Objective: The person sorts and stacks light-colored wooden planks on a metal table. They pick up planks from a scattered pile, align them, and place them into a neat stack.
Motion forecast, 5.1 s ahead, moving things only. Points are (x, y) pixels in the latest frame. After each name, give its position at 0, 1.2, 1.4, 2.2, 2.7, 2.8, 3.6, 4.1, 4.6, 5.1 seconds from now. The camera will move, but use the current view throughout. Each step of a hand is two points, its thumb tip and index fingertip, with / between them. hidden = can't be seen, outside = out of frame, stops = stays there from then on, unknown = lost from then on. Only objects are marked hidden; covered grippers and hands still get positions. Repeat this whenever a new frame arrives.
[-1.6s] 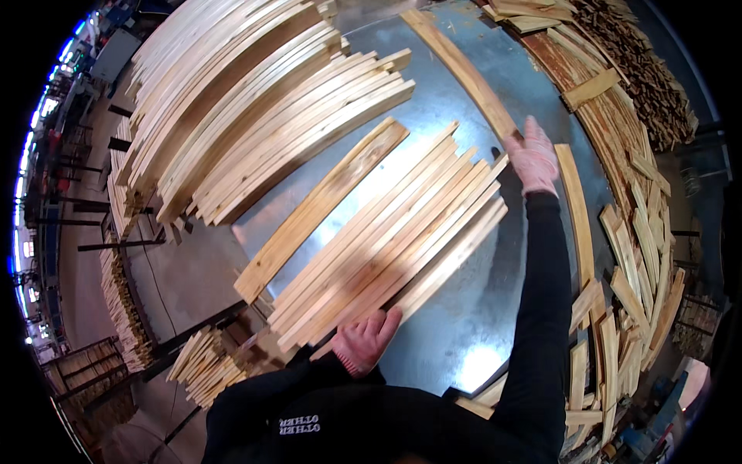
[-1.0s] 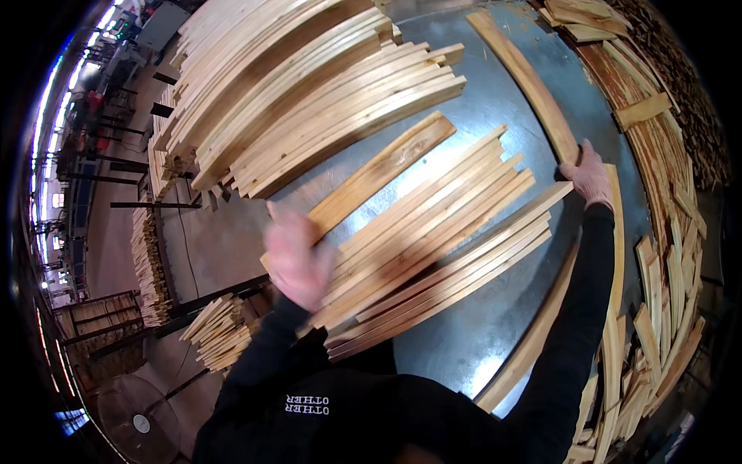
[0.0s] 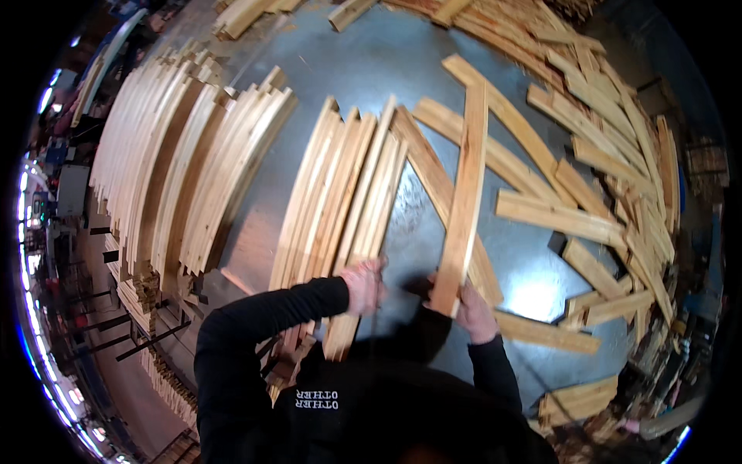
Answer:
light wooden plank: (438, 191) (411, 261) (380, 256) (364, 230) (356, 245) (358, 240) hidden hidden hidden hidden
bundle of wooden planks: (339, 215) (332, 223) (334, 225) (340, 228) (340, 222) (340, 219) (339, 211) (321, 54) (336, 196) (315, 204)
light wooden plank: hidden hidden hidden hidden (169, 190) (92, 196) (175, 204) (175, 204) (175, 204) (225, 174)
left hand: (397, 309)/(398, 295) (373, 279)/(372, 251) (353, 278)/(349, 249) (407, 160)/(395, 134) (202, 191)/(176, 148) (142, 162)/(121, 135) (322, 178)/(312, 141) (193, 54)/(244, 20) (293, 224)/(293, 199) (256, 215)/(246, 199)
right hand: (463, 286)/(442, 270) (412, 301)/(411, 291) (361, 283)/(389, 256) (363, 272)/(390, 250) (363, 259)/(391, 239) (366, 257)/(394, 239) (394, 180)/(419, 165) (424, 53)/(436, 29) (367, 226)/(396, 198) (335, 250)/(363, 219)

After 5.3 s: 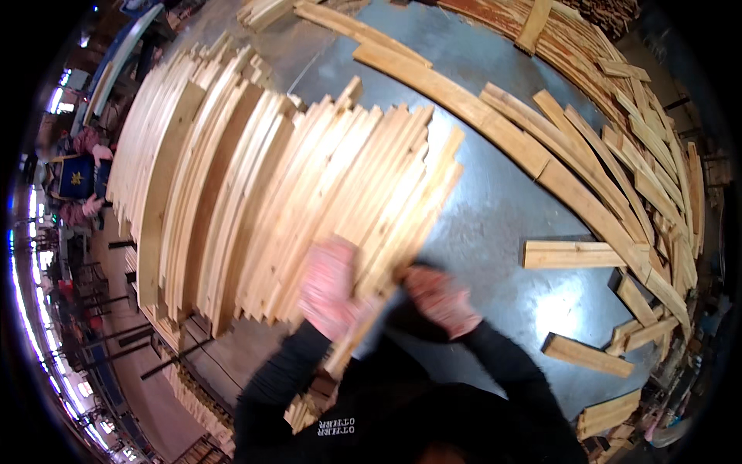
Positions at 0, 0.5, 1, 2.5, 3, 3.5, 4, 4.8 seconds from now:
bundle of wooden planks: (377, 215) (371, 204) (378, 198) (379, 244) stops
wide wooden plank: (450, 102) (346, 52) (461, 68) (552, 298) (517, 292) (523, 293) (509, 276) (468, 232)
light wooden plank: (365, 32) (350, 27) (427, 29) (575, 322) (565, 317) (613, 279) (528, 280) hidden
pale wooden plank: hidden hidden hidden (592, 279) (592, 279) (592, 279) (584, 293) (472, 250)
light wooden plank: hidden hidden hidden (567, 300) (567, 300) (567, 300) (567, 300) (603, 296)
left hand: (377, 293)/(362, 251) (401, 295)/(398, 285) (397, 298)/(396, 280) (515, 330)/(515, 320) (495, 329)/(489, 314) (501, 331)/(497, 317) (484, 323)/(478, 307) (425, 319)/(406, 290)
right hand: (412, 271)/(417, 243) (358, 73)/(380, 38) (499, 112)/(503, 68) (540, 354)/(568, 335) (532, 312)/(525, 297) (556, 319)/(573, 299) (558, 304)/(578, 291) (589, 298)/(597, 285)

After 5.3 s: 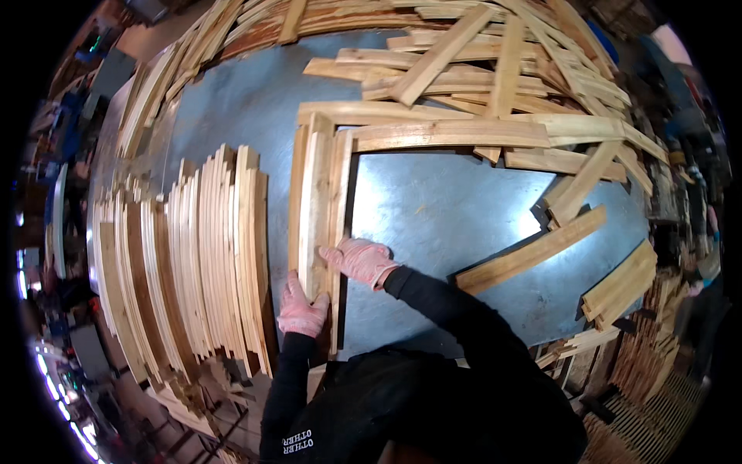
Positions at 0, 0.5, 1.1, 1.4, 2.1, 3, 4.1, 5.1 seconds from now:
wide wooden plank: (296, 220) (297, 231) (288, 216) (285, 219) (293, 227) (297, 231) (295, 236) (289, 255)
light wooden plank: (337, 232) (324, 235) (322, 221) (318, 226) (315, 226) hidden hidden hidden
light wooden plank: (504, 81) (504, 81) (485, 135) (479, 174) (325, 214) (301, 228) (316, 240) hidden
long wooden plank: (446, 136) (446, 136) (446, 136) (446, 136) (446, 136) (448, 81) hidden hidden
light wooden plank: hidden hidden hidden hidden hidden hidden (384, 217) (361, 224)
left hand: (324, 294)/(289, 270) (357, 293)/(299, 274) (334, 297)/(290, 269) (336, 296)/(291, 271) (348, 294)/(300, 266) (345, 304)/(307, 273) (357, 307)/(300, 276) (364, 309)/(306, 276)
right hand: (322, 250)/(349, 236) (352, 244)/(351, 222) (464, 134)/(510, 126) (466, 171)/(484, 158) (322, 234)/(352, 204) (410, 106)/(430, 114) (376, 216)/(376, 205) (435, 108)/(426, 76)

